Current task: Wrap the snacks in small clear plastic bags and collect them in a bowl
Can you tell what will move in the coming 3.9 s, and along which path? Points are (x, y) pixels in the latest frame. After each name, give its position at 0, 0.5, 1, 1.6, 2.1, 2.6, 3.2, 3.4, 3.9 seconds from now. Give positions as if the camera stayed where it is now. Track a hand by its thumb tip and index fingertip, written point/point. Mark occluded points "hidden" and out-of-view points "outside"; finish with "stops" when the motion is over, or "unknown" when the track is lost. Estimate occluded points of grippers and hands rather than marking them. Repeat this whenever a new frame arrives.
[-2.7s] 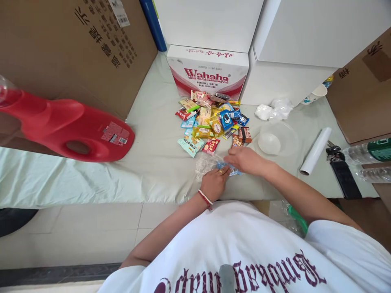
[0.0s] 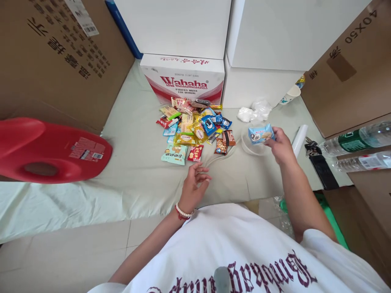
light blue snack packet: (234, 155) (251, 142) (273, 133) stops
small clear plastic bag: (234, 155) (251, 143) (274, 134) stops
clear plastic bowl: (255, 142) (254, 140) (280, 127) (279, 131) stops
small clear plastic bag: hidden hidden hidden (248, 121) (222, 161) (221, 175) (218, 178) (220, 182) (228, 185)
left hand: (210, 179)/(203, 164) (170, 193)/(166, 187) (175, 189)/(177, 186) (178, 188)/(181, 185) (219, 164)/(215, 167) (215, 173)/(214, 174) (211, 177)/(210, 177) (215, 182)/(213, 183) (211, 179)/(210, 179)

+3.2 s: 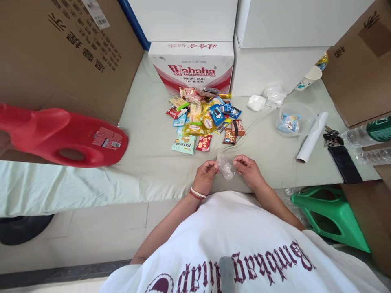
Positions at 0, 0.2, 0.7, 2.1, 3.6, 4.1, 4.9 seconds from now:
small clear plastic bag: (225, 167) (228, 171) (235, 174) (243, 163) (229, 166) (228, 163) (224, 163)
left hand: (219, 166)/(218, 167) (223, 171)/(221, 172) (219, 168)/(218, 168) (209, 167)/(204, 169) (199, 162)/(202, 164) (219, 160)/(218, 168) (201, 154)/(195, 160)
right hand: (233, 162)/(234, 164) (234, 166)/(234, 161) (236, 168)/(235, 169) (268, 154)/(271, 156) (242, 153)/(243, 157) (234, 155)/(234, 156) (246, 145)/(251, 148)

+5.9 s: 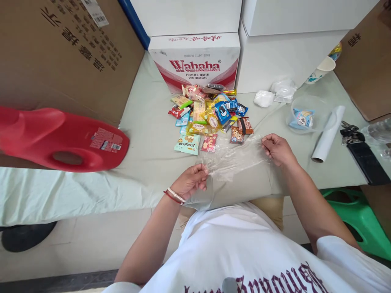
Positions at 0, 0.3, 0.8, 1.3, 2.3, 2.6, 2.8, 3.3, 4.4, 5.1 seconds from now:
small clear plastic bag: (235, 160) (229, 167) (238, 159) (239, 167) (247, 172) (241, 173) stops
brown snack packets: (241, 130) (241, 130) (241, 130) (241, 130) (241, 130) (241, 130) (234, 133) (245, 126) (248, 128) (239, 147)
left hand: (212, 173)/(206, 174) (193, 165)/(190, 170) (204, 163)/(203, 160) (213, 155)/(211, 162) (227, 188)/(226, 169) (228, 195)/(230, 175) (228, 194)/(229, 175) (228, 193)/(229, 175) (216, 178)/(215, 163) (211, 176)/(211, 161)
right hand: (259, 140)/(263, 141) (252, 139)/(253, 140) (264, 133)/(264, 135) (263, 160)/(259, 149) (273, 178)/(265, 176) (235, 137)/(227, 138) (236, 138)/(230, 140) (240, 120)/(251, 122) (240, 132)/(251, 126) (241, 156)/(235, 137)

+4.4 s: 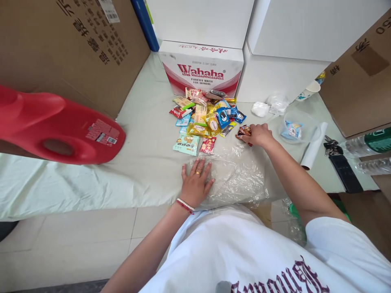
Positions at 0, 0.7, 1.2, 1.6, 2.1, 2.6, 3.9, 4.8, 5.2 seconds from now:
small clear plastic bag: (235, 177) (235, 177) (235, 177) (223, 176) (221, 168) (225, 167) (222, 171) (223, 174) (223, 178)
brown snack packets: (245, 133) (237, 150) (223, 170) (224, 169) (224, 169) (226, 166) (222, 172) (222, 175) (222, 181)
left hand: (212, 179)/(212, 164) (208, 177)/(208, 162) (200, 213)/(212, 204) (196, 191)/(201, 192) (166, 161)/(162, 157) (224, 175)/(233, 168) (217, 165)/(221, 165) (219, 170)/(212, 145) (221, 169)/(222, 166)
right hand: (238, 137)/(248, 133) (239, 159)/(234, 140) (235, 189)/(226, 170) (253, 196)/(244, 195) (245, 161)/(243, 159) (226, 150)/(225, 147) (231, 182)/(218, 181) (235, 183)/(221, 176) (232, 184)/(225, 171)

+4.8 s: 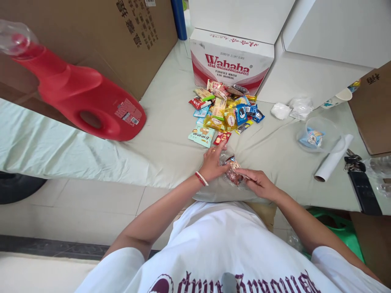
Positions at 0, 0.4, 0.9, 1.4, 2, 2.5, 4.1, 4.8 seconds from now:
small clear plastic bag: (233, 170) (232, 174) (226, 170) (223, 169) (224, 167) (232, 170) (346, 129) (323, 144)
brown snack packets: (233, 171) (232, 176) (228, 173) (227, 172) (227, 171) (232, 170) (346, 129) (323, 144)
left hand: (230, 165)/(227, 140) (233, 165)/(234, 162) (227, 167)/(229, 151) (205, 158)/(205, 160) (222, 160)/(218, 155) (232, 180)/(235, 177) (207, 178)/(211, 167) (194, 176)/(197, 172)
right hand: (245, 180)/(233, 171) (242, 181)/(236, 167) (234, 187)/(223, 183) (233, 186)/(220, 182) (234, 185)/(221, 180) (239, 187)/(232, 187) (354, 136)/(354, 122) (325, 117)/(321, 111)

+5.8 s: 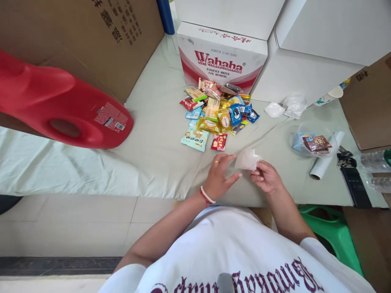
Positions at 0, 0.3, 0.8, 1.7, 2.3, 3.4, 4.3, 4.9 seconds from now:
small clear plastic bag: (249, 160) (253, 168) (265, 159) (247, 166) (243, 169) (226, 168) (237, 175) (231, 178)
folded clear plastic bag: (243, 160) (234, 166) (244, 143) stops
left hand: (240, 173)/(236, 160) (232, 163)/(228, 165) (250, 149)/(246, 148) (233, 155)/(224, 159) (218, 151)/(210, 156) (208, 148)/(211, 159) (217, 154)/(223, 156) (202, 152)/(206, 155)
right hand: (253, 165)/(256, 165) (259, 167)/(260, 167) (264, 168)/(267, 170) (265, 171)/(264, 177) (266, 191)/(265, 193) (236, 173)/(239, 166) (255, 167)/(255, 166) (264, 187)/(255, 178)

